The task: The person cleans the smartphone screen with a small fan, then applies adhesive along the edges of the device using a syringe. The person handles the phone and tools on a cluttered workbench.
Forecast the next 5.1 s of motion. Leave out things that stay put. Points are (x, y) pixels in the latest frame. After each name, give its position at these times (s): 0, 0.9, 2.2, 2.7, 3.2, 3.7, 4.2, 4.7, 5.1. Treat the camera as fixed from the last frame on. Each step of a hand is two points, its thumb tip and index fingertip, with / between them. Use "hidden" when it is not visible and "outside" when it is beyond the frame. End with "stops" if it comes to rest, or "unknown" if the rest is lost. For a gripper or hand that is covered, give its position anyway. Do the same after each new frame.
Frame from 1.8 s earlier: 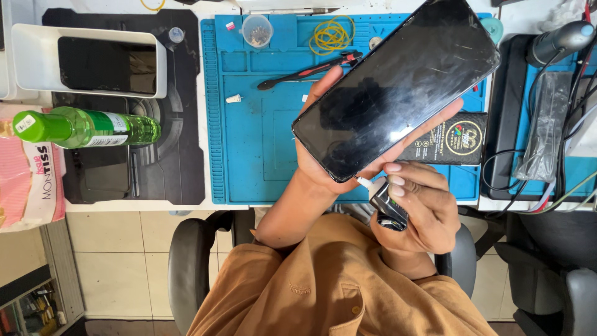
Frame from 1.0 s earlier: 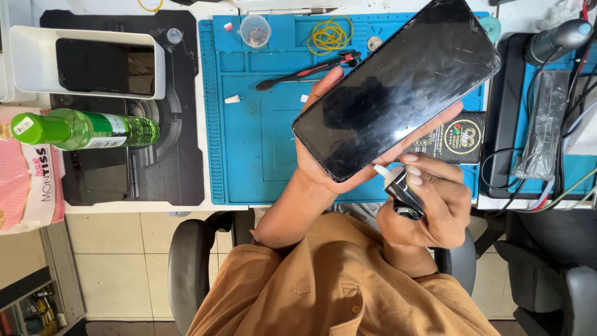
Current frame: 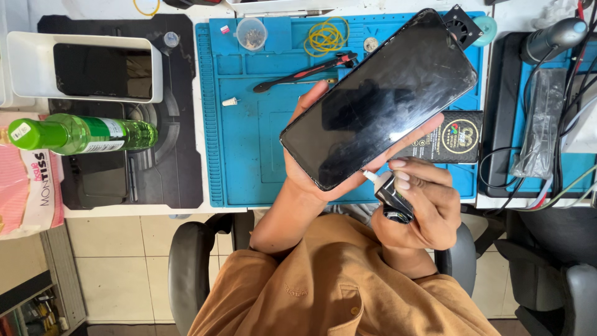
black smartphone: (379, 100) (375, 104) (374, 109) (373, 111) (368, 115) (364, 118) (364, 120) (361, 121) (359, 122)
black glue tube with white nozzle: (392, 195) (395, 193) (415, 186) (420, 185) (412, 187) (411, 189) (418, 186) (426, 183) (421, 186)
left hand: (322, 76)/(395, 73) (319, 92)/(386, 84) (316, 94)/(359, 92) (317, 97)/(377, 85) (312, 91)/(382, 84) (311, 86)/(389, 79) (310, 84)/(389, 78) (308, 85)/(386, 79) (307, 88)/(383, 83)
right hand: (388, 171)/(401, 176) (392, 170)/(407, 176) (404, 168)/(420, 170) (405, 168)/(424, 170) (406, 166)/(423, 171) (408, 165)/(422, 169) (405, 169)/(423, 171) (414, 167)/(433, 170) (411, 168)/(429, 170)

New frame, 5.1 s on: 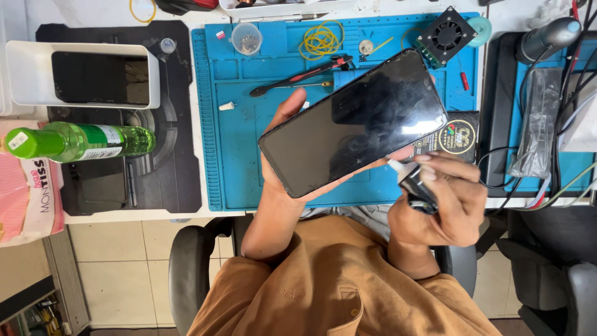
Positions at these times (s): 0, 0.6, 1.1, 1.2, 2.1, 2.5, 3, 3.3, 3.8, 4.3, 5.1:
black smartphone: (354, 123) (349, 125) (349, 126) (347, 126) (347, 128) (347, 128) (346, 129) (346, 141) (310, 124) (288, 125) (273, 133)
black glue tube with white nozzle: (416, 186) (420, 183) (433, 180) (430, 181) (436, 180) (447, 176) (464, 171) (497, 132) (449, 139) (414, 169) (394, 192)
left hand: (300, 91)/(376, 84) (296, 90)/(375, 86) (296, 92)/(372, 88) (296, 92)/(370, 87) (296, 92)/(370, 87) (295, 94)/(370, 87) (293, 93)/(370, 89) (289, 94)/(346, 107) (248, 92)/(338, 51) (234, 106)/(275, 16) (244, 114)/(285, 28)
right hand: (406, 168)/(424, 169) (411, 160)/(430, 166) (421, 157)/(439, 162) (420, 157)/(440, 163) (423, 155)/(446, 160) (435, 157)/(453, 162) (451, 164)/(469, 156) (504, 144)/(483, 130) (452, 151)/(441, 131) (409, 177)/(413, 161) (379, 188)/(406, 179)

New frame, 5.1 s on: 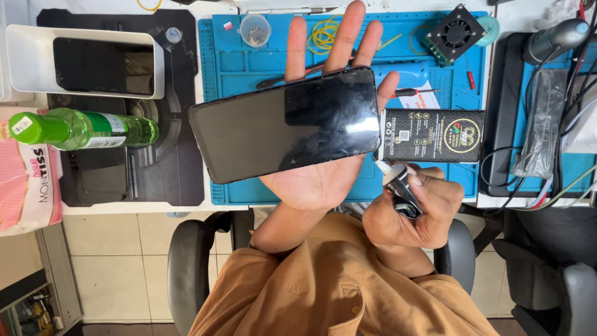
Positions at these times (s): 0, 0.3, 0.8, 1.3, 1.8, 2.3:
black smartphone: (285, 125) (286, 124) (285, 124) (285, 123) (298, 120) (315, 110)
black glue tube with white nozzle: (401, 189) (392, 189) (395, 185) (397, 187) (412, 194) (432, 187)
left hand: (257, 105)/(300, 19) (255, 102)/(303, 17) (255, 103)/(305, 17) (254, 102)/(314, 20) (267, 80)/(344, 13) (278, 74)/(382, 25)
right hand: (386, 185)/(413, 177) (383, 179)/(405, 179) (392, 175)/(410, 176) (393, 174)/(413, 176) (401, 190)/(426, 181) (411, 194)/(440, 173)

